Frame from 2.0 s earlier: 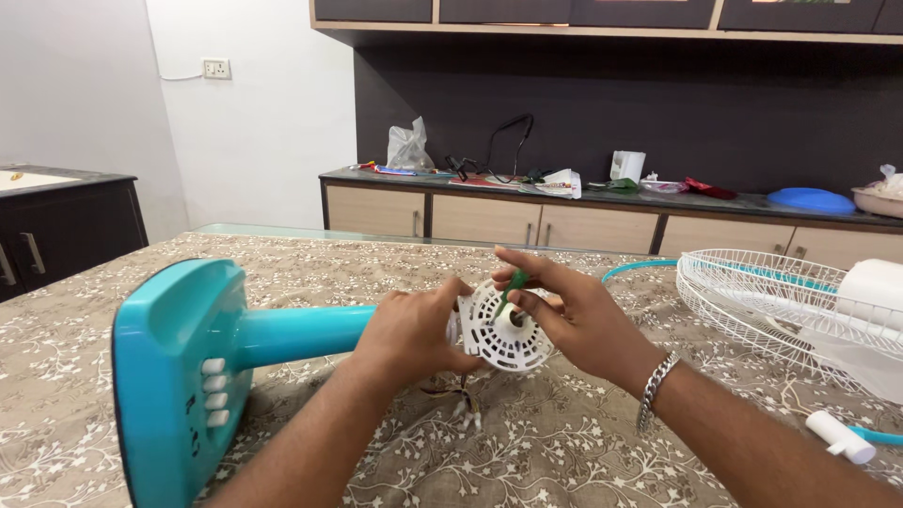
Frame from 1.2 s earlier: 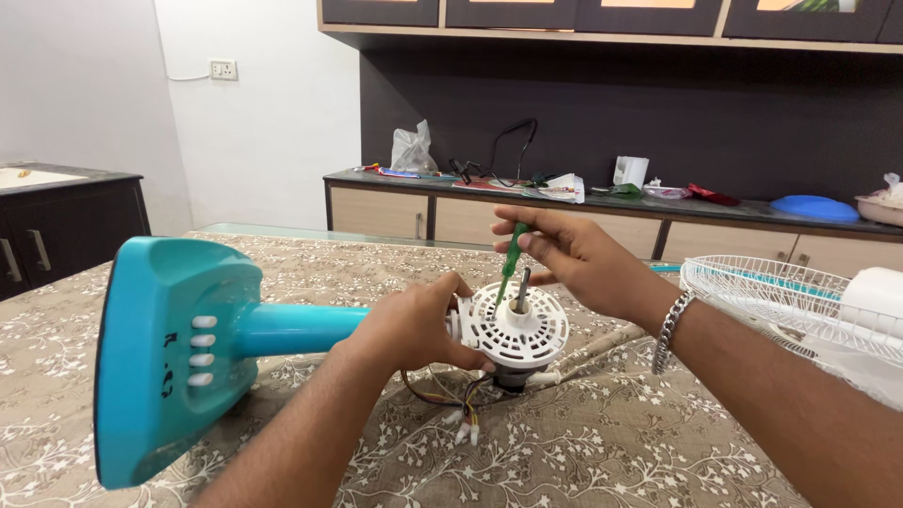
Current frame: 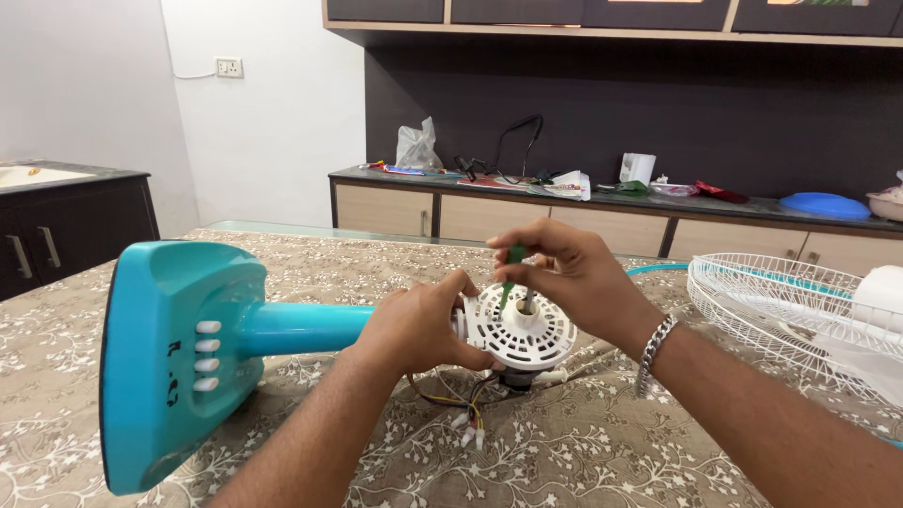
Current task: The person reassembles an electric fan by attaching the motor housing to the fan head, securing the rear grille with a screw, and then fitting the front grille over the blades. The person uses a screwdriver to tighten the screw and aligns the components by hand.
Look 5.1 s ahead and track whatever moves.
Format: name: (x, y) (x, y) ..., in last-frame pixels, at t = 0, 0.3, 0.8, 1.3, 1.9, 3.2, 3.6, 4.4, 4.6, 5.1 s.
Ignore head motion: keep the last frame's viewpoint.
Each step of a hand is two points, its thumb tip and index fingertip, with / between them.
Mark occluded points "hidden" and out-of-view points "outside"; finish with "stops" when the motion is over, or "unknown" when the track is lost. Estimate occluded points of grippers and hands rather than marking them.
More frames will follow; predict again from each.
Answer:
green screwdriver: (508, 281) (503, 280) (506, 282) (509, 278) (517, 282) (502, 279) (518, 264) (707, 409) (696, 406) (713, 419)
left hand: (486, 369)/(468, 295) (488, 369)/(468, 296) (490, 370)/(468, 294) (487, 369)/(467, 294) (491, 372)/(467, 295) (491, 373)/(467, 298) (492, 375)/(468, 294) (475, 411)/(483, 325) (463, 405)/(478, 327) (485, 433)/(466, 323)
right hand: (501, 274)/(485, 247) (508, 266)/(480, 240) (512, 259)/(491, 243) (515, 268)/(493, 227) (518, 275)/(494, 230) (498, 274)/(478, 224) (515, 248)/(524, 222) (656, 371)/(665, 362) (678, 412)/(689, 397) (575, 370)/(587, 352)

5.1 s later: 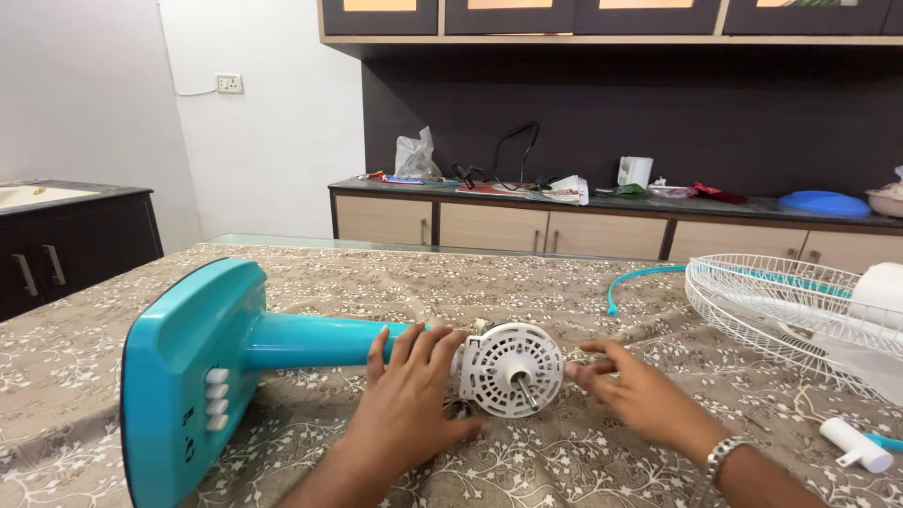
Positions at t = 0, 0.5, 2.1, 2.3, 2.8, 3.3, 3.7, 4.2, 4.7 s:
teal table fan body with motor: (310, 341) (312, 342) (375, 334) stops
green screwdriver: (704, 411) (726, 429) (726, 429) (726, 429) (726, 429) (726, 429) (726, 429) hidden hidden
white plastic motor housing cover: (880, 296) (880, 296) (888, 296) hidden hidden hidden (766, 234) (719, 295) (713, 335)
left hand: (483, 433)/(461, 326) (474, 400)/(470, 328) (499, 330)/(484, 314) (491, 306)/(484, 294) (438, 287)/(445, 290) (457, 268)/(451, 268) (570, 212)/(537, 230) (669, 309)/(568, 248) (433, 377)/(433, 409)
right hand: (570, 369)/(582, 351) (539, 385)/(548, 352) (830, 243)/(856, 235) (797, 252)/(825, 241) unknown

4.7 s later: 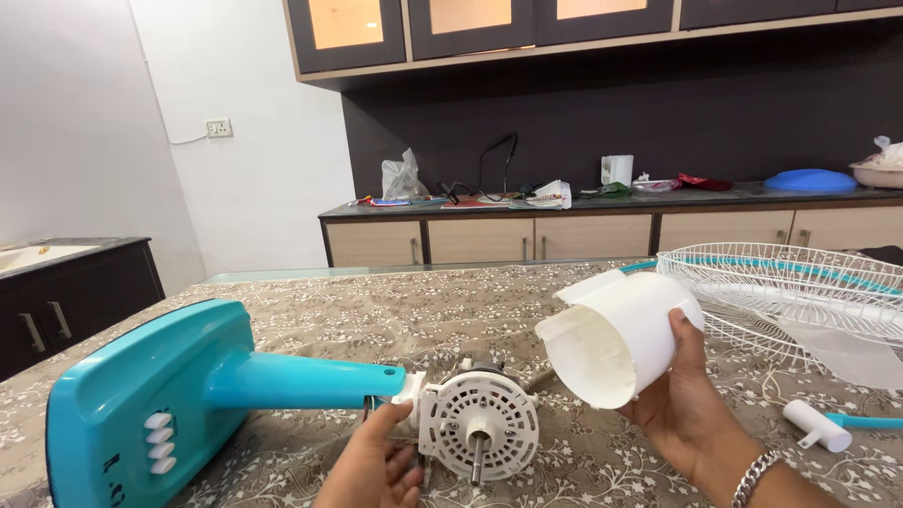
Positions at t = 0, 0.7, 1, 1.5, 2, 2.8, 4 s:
teal table fan body with motor: (286, 381) (286, 381) (289, 378) (289, 380) (272, 361) (269, 334) (285, 332)
white plastic motor housing cover: (621, 336) (618, 352) (611, 355) (606, 365) (607, 366) (588, 355) (500, 361)
left hand: (399, 393)/(407, 424) (381, 389)/(383, 415) (386, 384)/(393, 417) (357, 348)/(408, 379) (335, 329)/(393, 353) (315, 315)/(383, 329) (324, 312)/(414, 334)
right hand: (674, 301)/(637, 315) (665, 316)/(651, 329) (656, 311)/(664, 326) (642, 327)/(667, 332) (646, 327)/(658, 345) (642, 331)/(614, 343) (563, 323)/(523, 334)

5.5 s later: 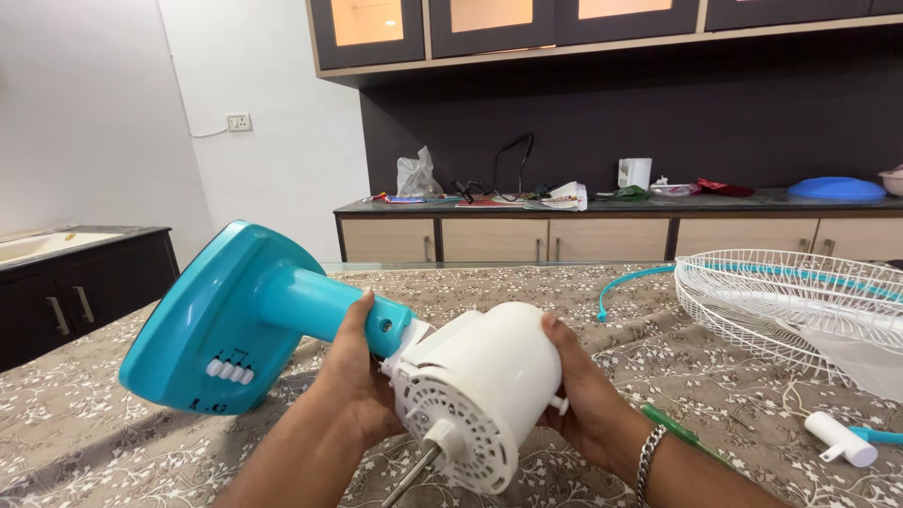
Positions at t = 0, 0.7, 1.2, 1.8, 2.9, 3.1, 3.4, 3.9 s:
teal table fan body with motor: (313, 303) (315, 317) (297, 356) (318, 359) (281, 362) (288, 354) (285, 356) (292, 366)
white plastic motor housing cover: (494, 374) (491, 404) (528, 392) (520, 413) (515, 415) (520, 413) (521, 417) (526, 425)
left hand: (362, 295)/(426, 332) (364, 309)/(419, 347) (371, 326)/(430, 357) (439, 378)/(406, 412) (468, 390)/(474, 318) (477, 392)/(478, 313) (473, 398)/(478, 314) (469, 418)/(462, 328)
right hand: (546, 308)/(513, 344) (537, 355)/(520, 348) (502, 470)/(531, 314) (522, 411)/(548, 310) (519, 412)/(562, 294) (525, 412)/(552, 306) (520, 416)/(555, 292) (496, 380)/(517, 327)

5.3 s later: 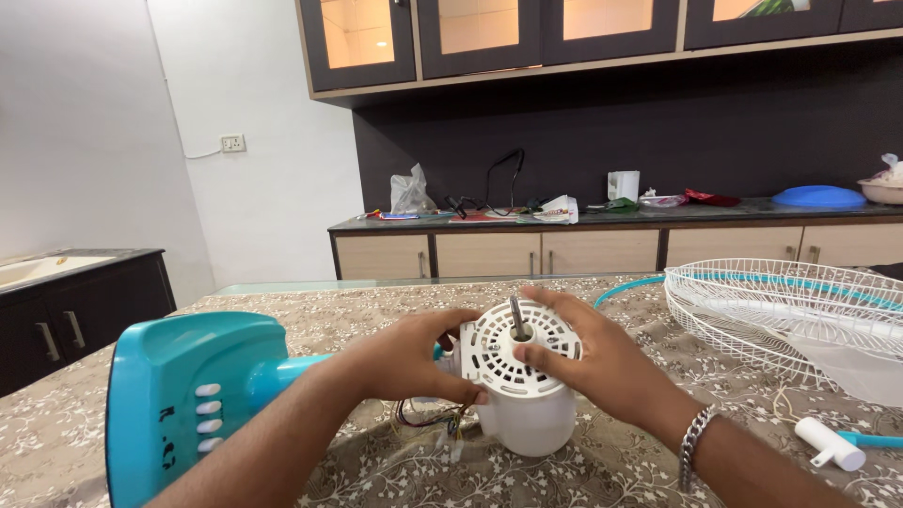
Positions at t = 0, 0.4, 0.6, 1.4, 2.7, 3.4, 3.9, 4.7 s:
teal table fan body with motor: (296, 375) (292, 386) (297, 381) (295, 387) (298, 388) (302, 379) (290, 367) (267, 397)
white plastic motor housing cover: (528, 418) (528, 426) (530, 425) (530, 425) (525, 408) (528, 391) (520, 379) (514, 409)
left hand: (476, 406)/(478, 317) (503, 432)/(495, 307) (506, 427)/(497, 307) (508, 426)/(500, 304) (501, 385)/(478, 316) (486, 402)/(462, 322) (465, 383)/(448, 346) (455, 414)/(443, 359)
right hand: (518, 355)/(527, 295) (520, 356)/(539, 312) (520, 350)/(540, 322) (525, 344)/(545, 333) (559, 314)/(544, 308) (584, 315)/(561, 318) (507, 414)/(563, 333) (513, 385)/(560, 309)

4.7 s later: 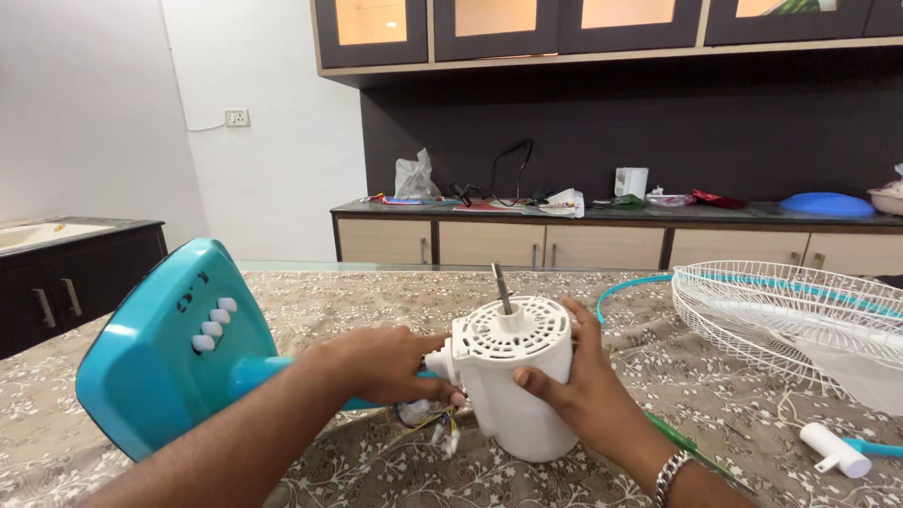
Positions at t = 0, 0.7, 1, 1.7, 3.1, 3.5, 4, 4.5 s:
teal table fan body with motor: (268, 374) (246, 316) (232, 317) (245, 367) (283, 387) (282, 391) (281, 393) (286, 382)
white plastic motor housing cover: (518, 399) (508, 373) (509, 363) (512, 387) (509, 395) (508, 397) (507, 399) (510, 385)
left hand: (458, 401)/(446, 346) (460, 328)/(446, 292) (457, 327)/(449, 295) (479, 347)/(464, 299) (531, 366)/(497, 279) (531, 386)/(496, 283) (523, 376)/(489, 285) (515, 355)/(467, 294)
right hand: (519, 375)/(569, 301) (504, 372)/(550, 330) (505, 371)/(545, 319) (494, 421)/(544, 340) (492, 421)/(544, 340) (494, 419)/(539, 350) (493, 430)/(543, 351) (548, 383)/(565, 356)

